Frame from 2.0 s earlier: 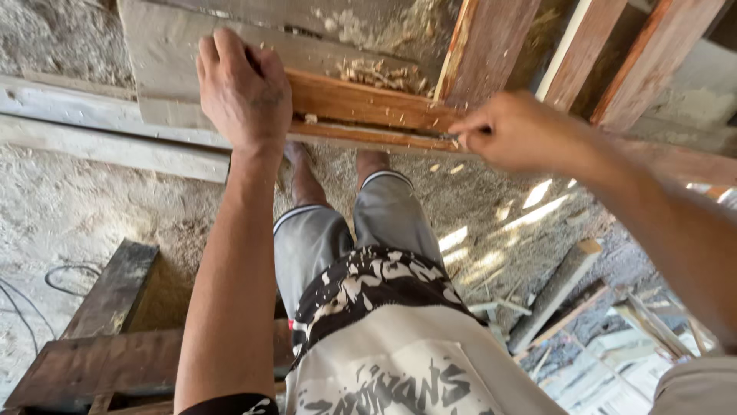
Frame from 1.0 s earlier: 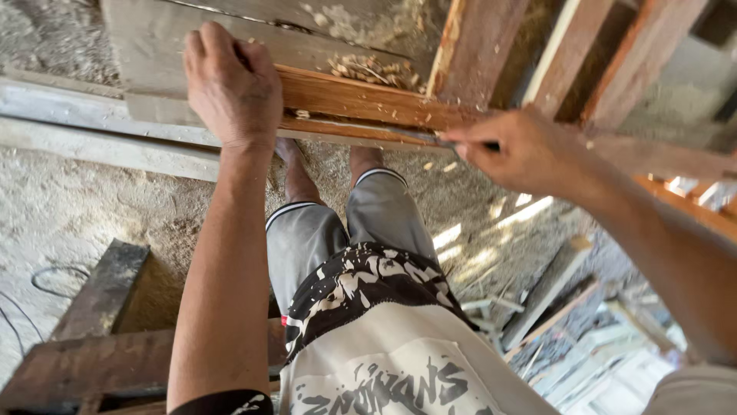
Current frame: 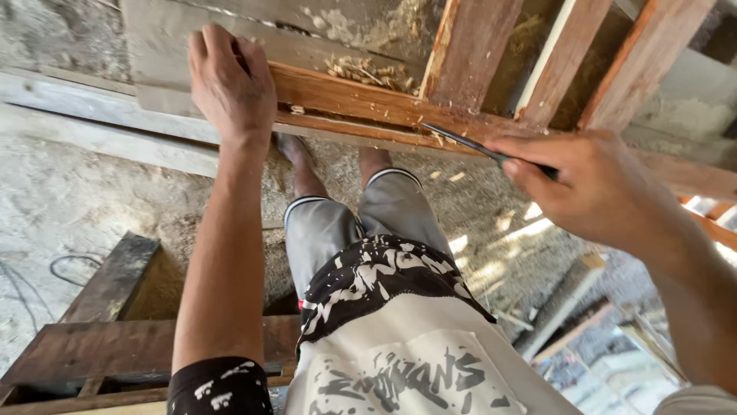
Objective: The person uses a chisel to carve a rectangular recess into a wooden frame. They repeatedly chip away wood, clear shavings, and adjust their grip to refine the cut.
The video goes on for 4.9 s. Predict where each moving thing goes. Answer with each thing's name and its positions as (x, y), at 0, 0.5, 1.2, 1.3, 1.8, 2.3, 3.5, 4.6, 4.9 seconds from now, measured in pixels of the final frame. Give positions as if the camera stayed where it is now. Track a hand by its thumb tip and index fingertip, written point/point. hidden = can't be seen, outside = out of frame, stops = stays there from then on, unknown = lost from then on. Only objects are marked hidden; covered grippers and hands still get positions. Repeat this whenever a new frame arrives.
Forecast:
green-handled chisel: (497, 154) (525, 193) (557, 142) (528, 170) (481, 166) (475, 158) (479, 156) (455, 153) (475, 145)
clump of wood shavings: hidden (427, 134) (427, 134) (427, 134) (427, 134) (427, 134) (427, 134) (417, 148) (352, 30)
left hand: (238, 38)/(233, 47) (373, 221)/(368, 224) (385, 181)/(387, 175) (380, 172)/(382, 167) (381, 159)/(384, 146) (399, 153)/(387, 148) (411, 161)/(400, 141) (416, 151)/(423, 134) (289, 77)/(272, 35)
right hand: (519, 176)/(504, 157) (556, 205)/(511, 187) (561, 168)/(548, 128) (537, 191)/(528, 161) (491, 176)/(496, 186) (488, 169)/(489, 172) (496, 158)/(476, 134) (471, 173)/(469, 184) (485, 157)/(484, 167)

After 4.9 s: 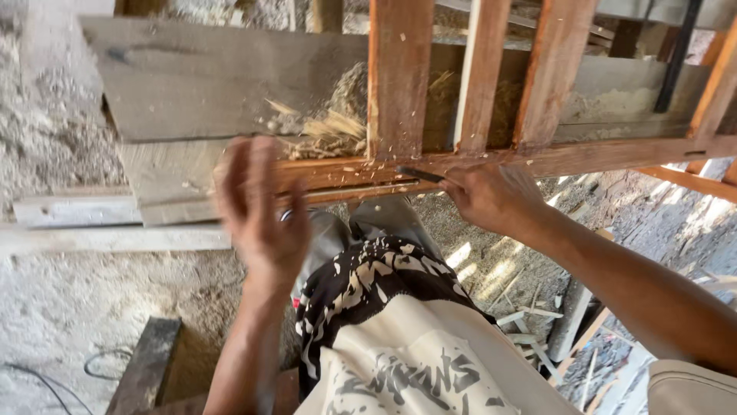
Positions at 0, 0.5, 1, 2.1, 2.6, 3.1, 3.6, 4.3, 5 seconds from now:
green-handled chisel: (444, 181) (442, 186) (454, 183) (435, 215) (455, 179) (452, 177) (438, 186) (411, 185) (383, 184)
clump of wood shavings: (326, 123) (277, 35) stops
left hand: (291, 181)/(276, 161) (353, 201)/(358, 191) (353, 195)/(356, 183) (40, 288)/(59, 259) (190, 240)/(201, 238) (177, 252)/(188, 248) (185, 245)/(196, 242) (206, 242)/(216, 238) (225, 224)/(232, 223)
right hand: (454, 190)/(457, 196) (466, 194)/(464, 206) (462, 198)/(462, 207) (405, 203)/(407, 205) (454, 193)/(453, 201) (444, 183)/(440, 193) (412, 191)/(410, 201) (388, 197)/(391, 202) (350, 195)/(357, 207)

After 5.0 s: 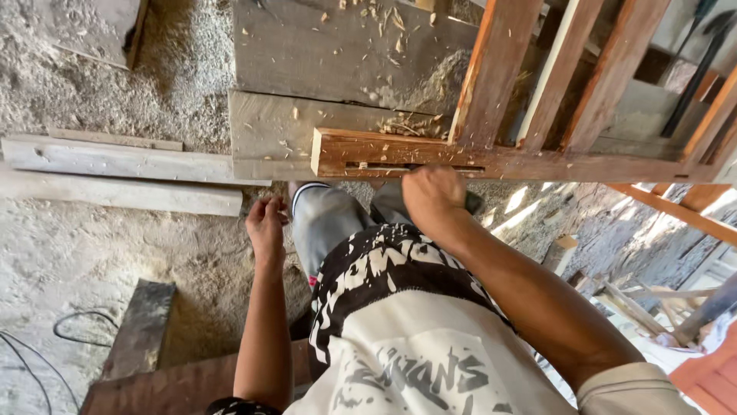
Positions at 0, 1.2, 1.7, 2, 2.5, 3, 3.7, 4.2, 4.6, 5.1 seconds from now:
green-handled chisel: (435, 187) (463, 239) (457, 204) (446, 189) (478, 141) (427, 132) (422, 67) stops
left hand: (274, 203)/(280, 203) (363, 218)/(365, 213) (478, 216)/(471, 222) (456, 213)/(450, 219) (461, 201)/(467, 168) (345, 257)/(328, 249) (416, 225)/(386, 214) (424, 250)/(413, 246) (445, 321)/(445, 317) (460, 340)/(464, 337)
right hand: (425, 195)/(428, 207) (469, 237)/(458, 229) (501, 228)/(484, 212) (502, 231)/(489, 204) (497, 188)/(494, 181) (467, 165)/(466, 147) (492, 177)/(483, 172) (499, 192)/(489, 185) (484, 250)/(477, 245) (429, 332)/(427, 323)

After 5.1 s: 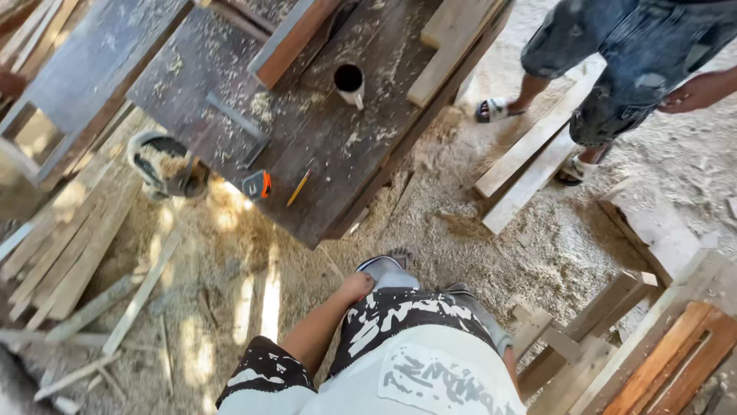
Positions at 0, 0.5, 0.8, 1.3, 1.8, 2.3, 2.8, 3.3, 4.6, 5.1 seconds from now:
left hand: (378, 282)/(372, 285) (376, 286)/(374, 292) (387, 296)/(386, 299) (395, 335)/(393, 338) (362, 400)/(362, 402) (344, 382)/(342, 384) (415, 242)/(413, 247) (431, 132)/(422, 141) outside outside
right hand: (481, 288)/(477, 284) (447, 292)/(439, 288) (456, 324)/(444, 314) (487, 334)/(489, 326) (496, 340)/(499, 331) (579, 357)/(594, 349) (637, 271)/(653, 262) (573, 118)/(565, 126) (702, 126)/(694, 133) outside

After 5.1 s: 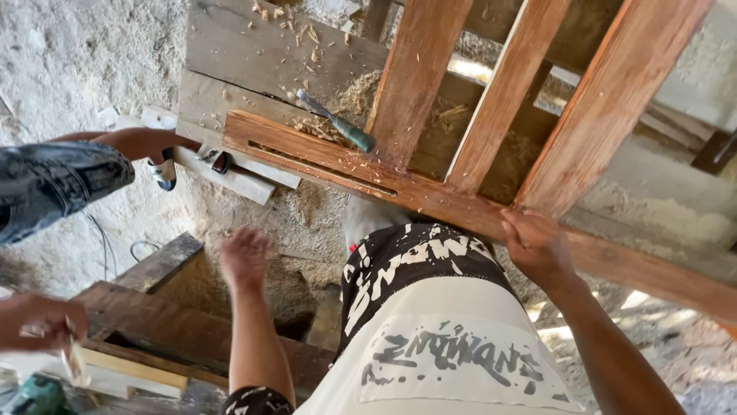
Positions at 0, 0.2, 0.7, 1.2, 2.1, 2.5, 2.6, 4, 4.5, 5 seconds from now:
green-handled chisel: (336, 121) (336, 121) (336, 121) (336, 121) (336, 121) (336, 121) (336, 121) (290, 146) (280, 132) (289, 135)
small folded banknote: (76, 361) (76, 361) (126, 304) hidden hidden hidden hidden hidden hidden hidden
left hand: (239, 229)/(259, 224) (139, 324)/(155, 275) (88, 329)/(123, 311) (401, 232)/(410, 231) (385, 219)/(377, 219) (412, 227)/(406, 224) (413, 217)/(409, 215) (256, 132)/(263, 111) (246, 105)/(259, 112) (254, 112)/(270, 119)
right hand: (505, 224)/(503, 212) (516, 210)/(514, 199) (509, 204)/(507, 195) (427, 243)/(416, 203) (480, 284)/(473, 281) (493, 284)/(490, 287) (505, 270)/(499, 272) (271, 154)/(261, 126) (266, 139)/(263, 134) (276, 144)/(279, 136)

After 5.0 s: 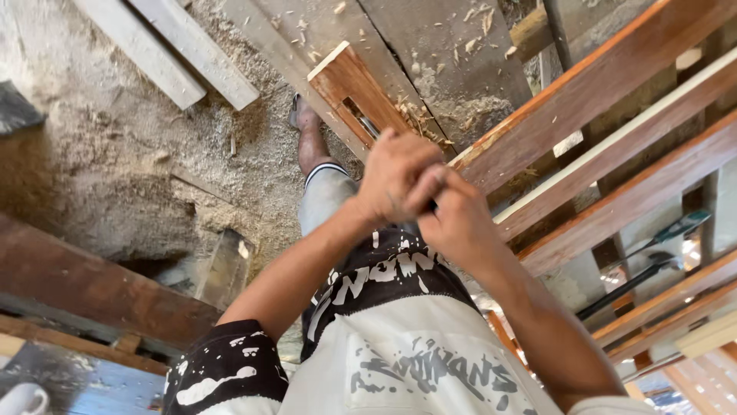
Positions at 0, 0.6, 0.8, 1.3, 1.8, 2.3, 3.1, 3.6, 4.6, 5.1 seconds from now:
green-handled chisel: (415, 182) (413, 184) (442, 229) (447, 231) (435, 225) (449, 240) (429, 196) (414, 197) (402, 195) (406, 183)
left hand: (437, 175)/(428, 174) (437, 176)/(427, 174) (472, 226)/(463, 227) (476, 231)/(471, 230) (470, 232)/(461, 223) (480, 241)/(472, 232) (458, 178)/(447, 175) (438, 202)/(433, 192) (424, 197)/(428, 191) (438, 190)/(427, 179)
right hand: (420, 204)/(424, 195) (420, 210)/(420, 202) (446, 250)/(448, 242) (449, 249)/(449, 241) (441, 252)/(441, 249) (455, 258)/(459, 248) (435, 203)/(441, 205) (408, 211)/(409, 205) (399, 216)/(404, 202) (404, 212)/(406, 209)

